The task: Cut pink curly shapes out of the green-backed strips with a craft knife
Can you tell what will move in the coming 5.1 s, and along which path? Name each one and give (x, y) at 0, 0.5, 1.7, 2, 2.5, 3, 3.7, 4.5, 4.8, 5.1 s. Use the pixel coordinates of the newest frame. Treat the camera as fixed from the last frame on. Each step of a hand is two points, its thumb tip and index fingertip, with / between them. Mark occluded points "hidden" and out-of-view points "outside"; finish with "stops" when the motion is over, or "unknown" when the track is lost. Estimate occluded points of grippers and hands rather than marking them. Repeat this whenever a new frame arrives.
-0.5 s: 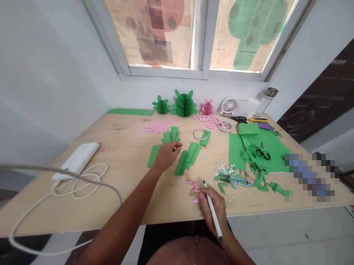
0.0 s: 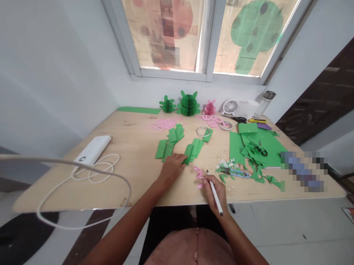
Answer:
white pen: (216, 196) (215, 196) (212, 190) (215, 191) (217, 196) (222, 195) (224, 190) stops
pink curly paper cutout: (199, 175) (199, 176) (196, 183) (197, 183) (200, 181) (207, 175) (208, 171) stops
long folded green paper strip: (188, 153) (192, 147) (194, 141) (195, 141) (195, 144) (191, 160) (194, 166) (197, 175) stops
left hand: (184, 165)/(188, 158) (189, 158)/(192, 154) (186, 155)/(189, 154) (189, 157)/(192, 155) (191, 158)/(194, 152) (185, 179)/(189, 169) (192, 191)/(196, 181) (194, 192)/(199, 182) (195, 192)/(200, 185) (194, 183)/(199, 176)
right hand: (204, 181)/(200, 184) (204, 181)/(200, 183) (202, 183)/(197, 189) (203, 184)/(199, 189) (204, 184)/(200, 187) (209, 178)/(206, 179) (209, 173)/(207, 176) stops

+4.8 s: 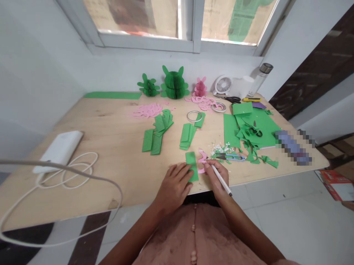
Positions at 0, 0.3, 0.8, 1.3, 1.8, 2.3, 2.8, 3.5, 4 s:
white pen: (221, 178) (220, 179) (224, 182) (224, 179) (216, 182) (212, 181) (210, 182) (208, 178) (201, 186)
pink curly paper cutout: (202, 160) (202, 161) (196, 165) (195, 168) (192, 172) (188, 169) (186, 165) (186, 161) (184, 162)
left hand: (191, 183)/(196, 174) (189, 176)/(193, 166) (195, 164)/(194, 166) (193, 167)/(193, 168) (194, 167)/(194, 166) (190, 170)/(193, 159) (188, 166)/(190, 156) (192, 167)/(191, 163) (190, 168)/(187, 157)
right hand: (205, 164)/(203, 167) (205, 165)/(202, 167) (207, 167)/(202, 171) (207, 166)/(204, 164) (195, 175)/(196, 168) (196, 171)/(197, 166) (195, 171)/(196, 166) (195, 167)/(195, 164) (192, 172)/(189, 168)

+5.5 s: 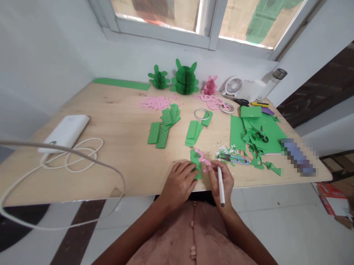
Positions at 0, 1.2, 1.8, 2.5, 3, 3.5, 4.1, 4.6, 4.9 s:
white pen: (221, 185) (205, 187) (205, 187) stops
pink curly paper cutout: (202, 158) (193, 165) stops
left hand: (196, 180)/(200, 174) (193, 178)/(196, 177) (188, 166)/(188, 164) (187, 156)/(189, 154) (189, 155)/(191, 153) (189, 165)/(194, 162) (191, 175)/(197, 167) stops
right hand: (209, 167)/(211, 164) (199, 179)/(194, 168) (199, 179)/(194, 170) (199, 178)/(194, 171) (199, 178)/(194, 172) (199, 178)/(194, 172) (199, 178)/(194, 172) (201, 175)/(195, 171) (201, 175)/(195, 171)

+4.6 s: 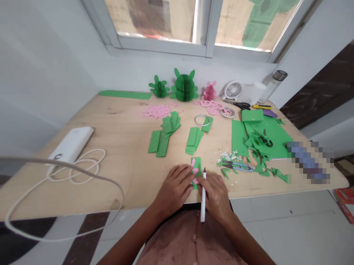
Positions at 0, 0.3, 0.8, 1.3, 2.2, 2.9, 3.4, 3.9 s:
white pen: (204, 197) (203, 196) (203, 195) (204, 194) (204, 195) (204, 195) (200, 192) (200, 190)
pink curly paper cutout: (195, 171) (194, 171) (195, 172) (196, 171) (181, 177) (179, 174) stops
left hand: (190, 185)/(197, 176) (191, 186)/(198, 176) (195, 183)/(199, 178) (196, 182)/(199, 179) (181, 163)/(184, 160) (189, 144)/(189, 144) (181, 140)/(182, 142) (182, 141)/(183, 143)
right hand: (202, 184)/(195, 181) (202, 184)/(196, 181) (201, 184)/(195, 179) (203, 183)/(197, 180) (204, 184)/(198, 179) (203, 185)/(197, 179) (196, 184)/(195, 174) (197, 182)/(196, 173)

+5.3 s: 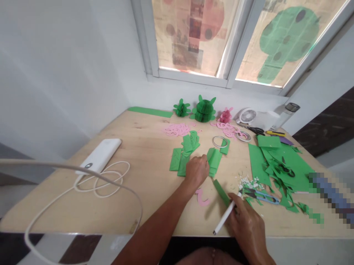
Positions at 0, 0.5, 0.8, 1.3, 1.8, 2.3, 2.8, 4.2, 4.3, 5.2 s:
white pen: (226, 216) (230, 208) (231, 206) (228, 210) (228, 209) (228, 210) stops
left hand: (204, 163)/(205, 163) (204, 163)/(205, 163) (204, 163)/(205, 164) (205, 163)/(205, 164) (208, 164)/(207, 165) (208, 164)/(208, 166) (209, 165)/(209, 166) (190, 161)/(191, 159) (181, 165)/(180, 160) (162, 171)/(164, 173)
right hand: (234, 208)/(229, 196) (237, 201)/(235, 193) (237, 199)/(236, 192) (234, 202)/(233, 194) stops

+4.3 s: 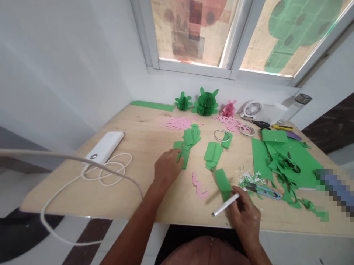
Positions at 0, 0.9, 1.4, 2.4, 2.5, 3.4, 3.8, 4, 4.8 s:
folded green paper strip: (177, 147) (172, 151) (167, 154) stops
small folded green paper piece: (188, 136) (188, 136) (188, 136) (188, 136) (188, 136) (188, 136) (188, 133) (188, 133) (169, 139)
left hand: (180, 157)/(180, 153) (163, 163)/(165, 165) (163, 166)/(163, 167) (162, 168)/(163, 168) (162, 169)/(163, 168) (191, 147)/(190, 146) (193, 144)/(191, 140) (190, 143)/(190, 140) (159, 141)/(160, 142)

